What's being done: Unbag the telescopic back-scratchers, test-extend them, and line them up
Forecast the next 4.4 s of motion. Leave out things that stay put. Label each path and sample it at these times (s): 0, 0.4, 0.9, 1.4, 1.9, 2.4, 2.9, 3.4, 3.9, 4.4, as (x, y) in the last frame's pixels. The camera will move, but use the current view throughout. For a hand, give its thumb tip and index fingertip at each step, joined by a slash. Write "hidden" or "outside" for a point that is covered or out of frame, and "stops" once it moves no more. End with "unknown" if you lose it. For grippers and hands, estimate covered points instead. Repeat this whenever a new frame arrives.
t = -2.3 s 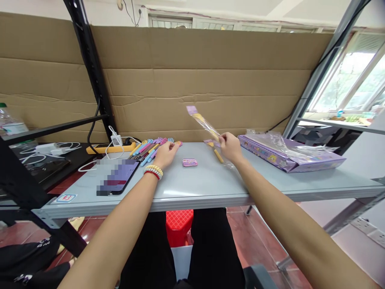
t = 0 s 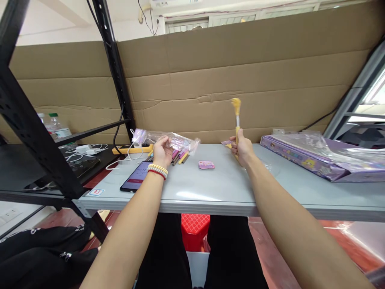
yellow telescopic back-scratcher: (238, 126) (222, 126) (213, 130) (216, 154) hidden hidden hidden hidden (209, 149) (209, 149)
clear plastic sleeve: (170, 141) (192, 174) (197, 181) (194, 186) (199, 197) (187, 197) (186, 200) (192, 192) (193, 191) (199, 188)
small purple label card: (139, 136) (206, 137) (198, 143) (198, 147) (201, 151) (204, 155) (204, 157) (209, 155) (207, 164) hidden
left hand: (169, 137)/(166, 139) (201, 171)/(197, 170) (198, 151)/(192, 155) (197, 156)/(193, 158) (201, 157)/(198, 161) (202, 157)/(197, 163) (202, 159)/(197, 165) (196, 149)/(192, 154) (196, 151)/(192, 156) (194, 147)/(194, 148)
right hand: (236, 128)/(233, 140) (209, 145)/(221, 146) (212, 140)/(219, 149) (221, 160)/(225, 161) (202, 155)/(203, 150) (206, 148)/(206, 145) (204, 154)/(205, 155) (210, 150)/(211, 152) (209, 161)/(208, 162) (198, 159)/(202, 163)

